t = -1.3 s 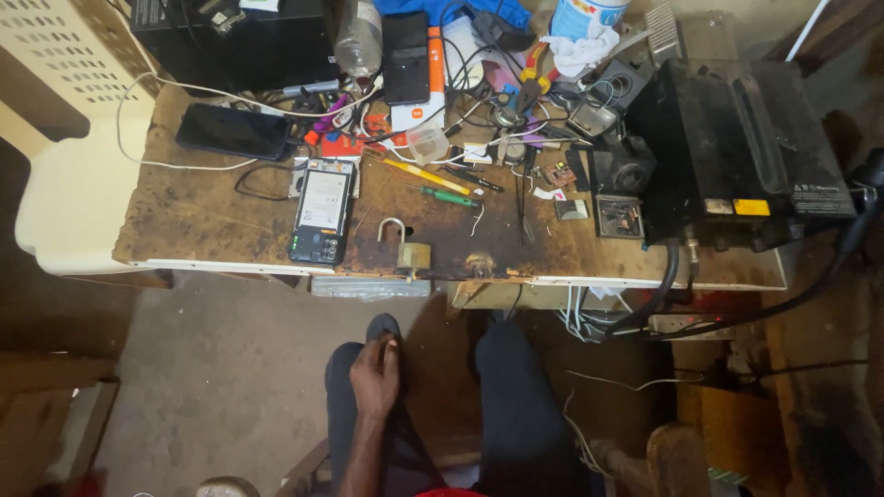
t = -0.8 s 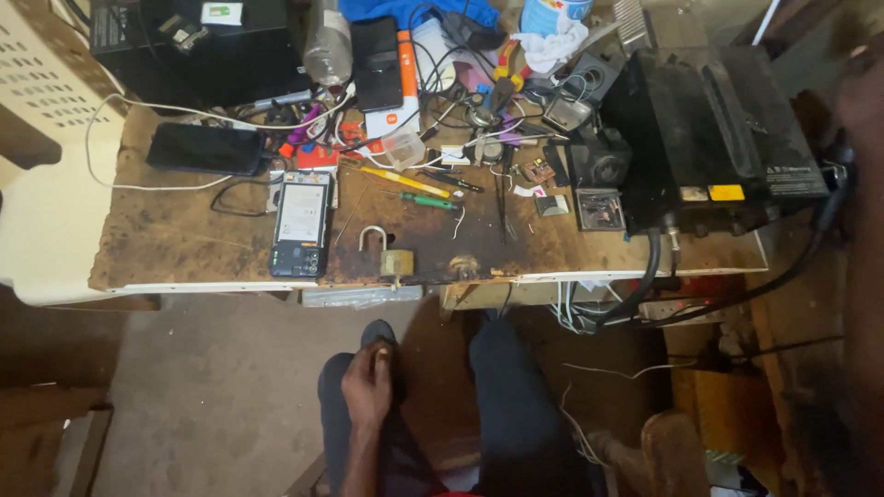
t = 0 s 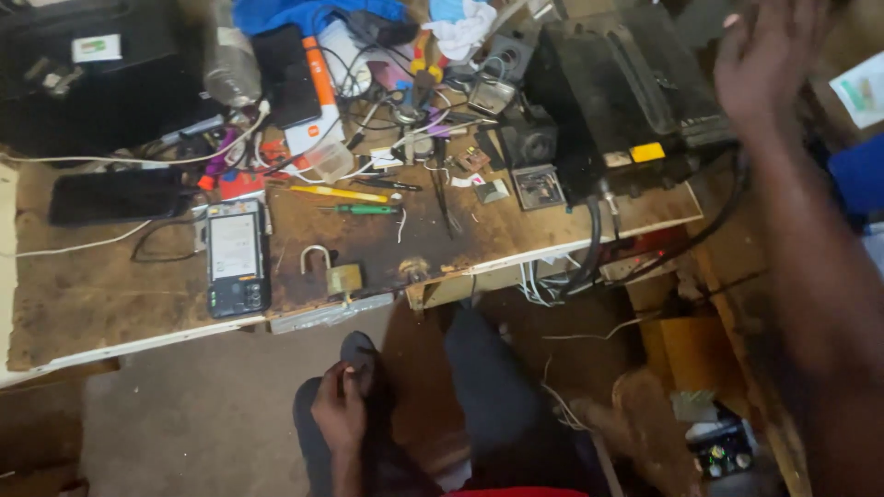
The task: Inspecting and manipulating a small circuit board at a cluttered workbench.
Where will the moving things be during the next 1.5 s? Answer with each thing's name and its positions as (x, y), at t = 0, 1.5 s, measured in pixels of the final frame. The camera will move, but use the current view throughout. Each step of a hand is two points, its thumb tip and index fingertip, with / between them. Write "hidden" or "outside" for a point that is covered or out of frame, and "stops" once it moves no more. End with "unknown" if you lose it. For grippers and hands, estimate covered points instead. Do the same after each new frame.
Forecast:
right hand: (738, 22)/outside (663, 212)/(677, 175)

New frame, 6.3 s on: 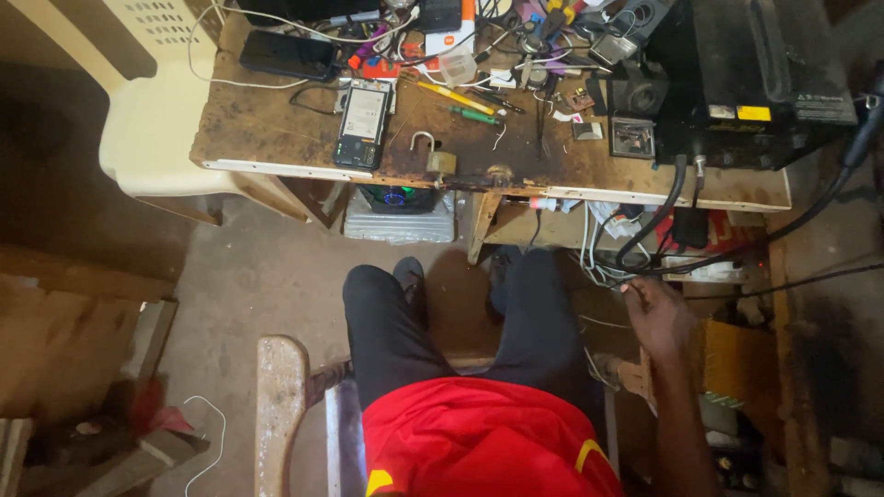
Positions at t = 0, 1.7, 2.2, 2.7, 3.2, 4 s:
right hand: (628, 290)/(633, 286) (623, 295)/(630, 288) (623, 294)/(630, 290) (613, 279)/(614, 270) (559, 191)/(560, 181) (561, 185)/(559, 181)

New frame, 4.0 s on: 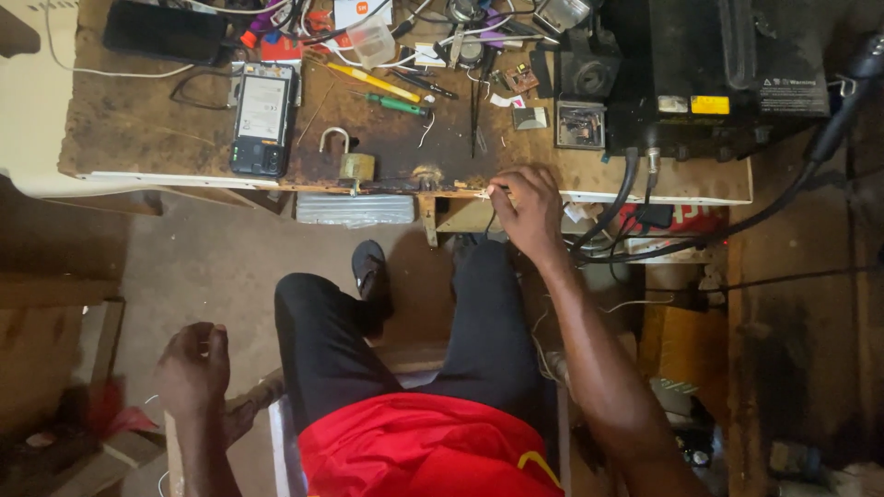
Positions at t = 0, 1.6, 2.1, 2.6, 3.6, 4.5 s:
small green and brown circuit board: (521, 79) hidden (471, 200) (447, 250) (426, 295) (426, 295)
left hand: (215, 328)/(213, 329) (694, 282)/(685, 287) unknown
right hand: (493, 186)/(493, 181) (523, 86)/(524, 81) (533, 186)/(507, 178) (501, 235)/(478, 230) (450, 299)/(442, 272) (431, 308)/(430, 281)

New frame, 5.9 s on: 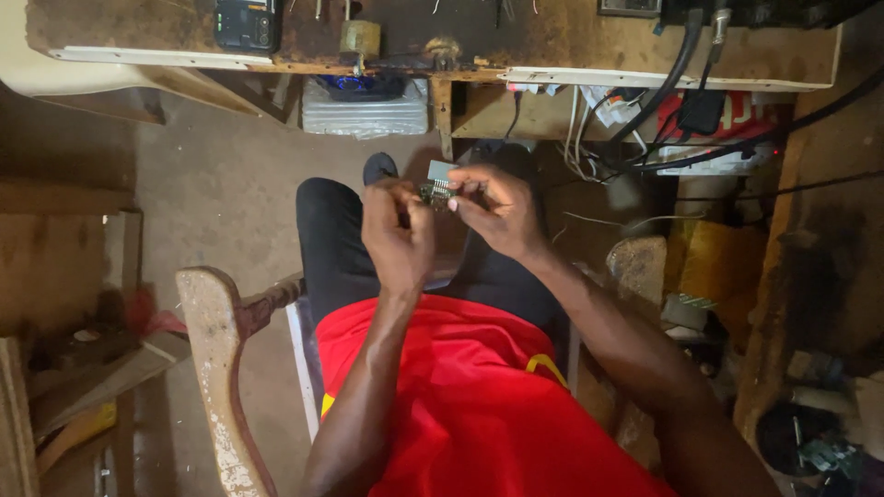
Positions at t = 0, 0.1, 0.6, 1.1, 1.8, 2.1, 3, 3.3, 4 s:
small green and brown circuit board: (438, 191) (437, 190) (439, 186) (437, 188) (444, 195) (442, 198) (457, 206) (462, 200) (475, 17)
left hand: (411, 198)/(413, 200) (399, 198)/(401, 201) (433, 195)/(430, 195) (412, 200)/(416, 206) (461, 214)/(435, 165) (435, 211)/(448, 176) (444, 222)/(466, 194) (444, 202)/(452, 192) (457, 16)/(461, 20)
right hand: (449, 199)/(448, 177) (450, 196)/(449, 174) (448, 197)/(446, 177) (451, 194)/(447, 176) (453, 203)/(460, 159) (467, 186)/(464, 166) (460, 187)/(463, 178) (466, 178)/(473, 179) (513, 13)/(515, 2)

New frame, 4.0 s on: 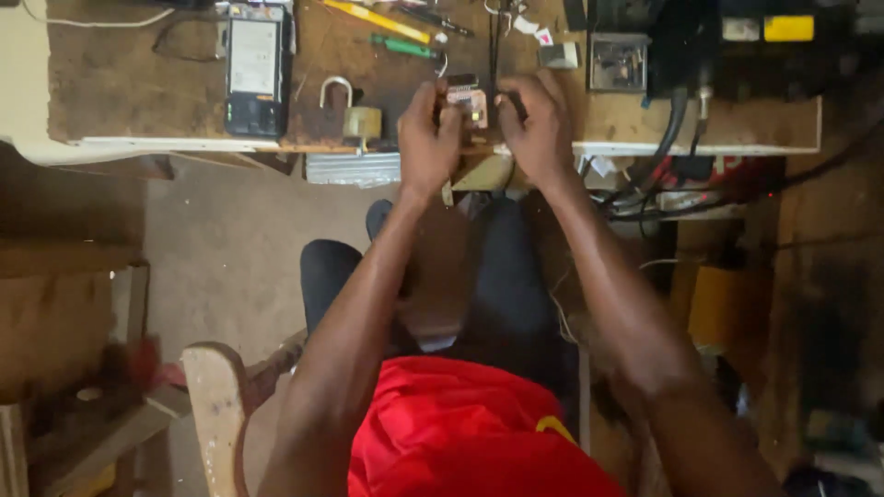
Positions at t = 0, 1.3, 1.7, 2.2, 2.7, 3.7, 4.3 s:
small green and brown circuit board: (467, 106) (485, 96) (477, 104) stops
left hand: (450, 107)/(454, 110) (470, 91)/(477, 96) (458, 91)/(462, 85) (460, 95)/(462, 82) (459, 96)/(461, 88) (463, 96)/(462, 79) (462, 99)/(464, 64)
right hand: (502, 98)/(504, 88) (499, 77)/(497, 66) (489, 82)/(482, 70) (489, 88)/(481, 73) (488, 89)/(485, 71) (491, 89)/(486, 77) (492, 86)/(484, 69)

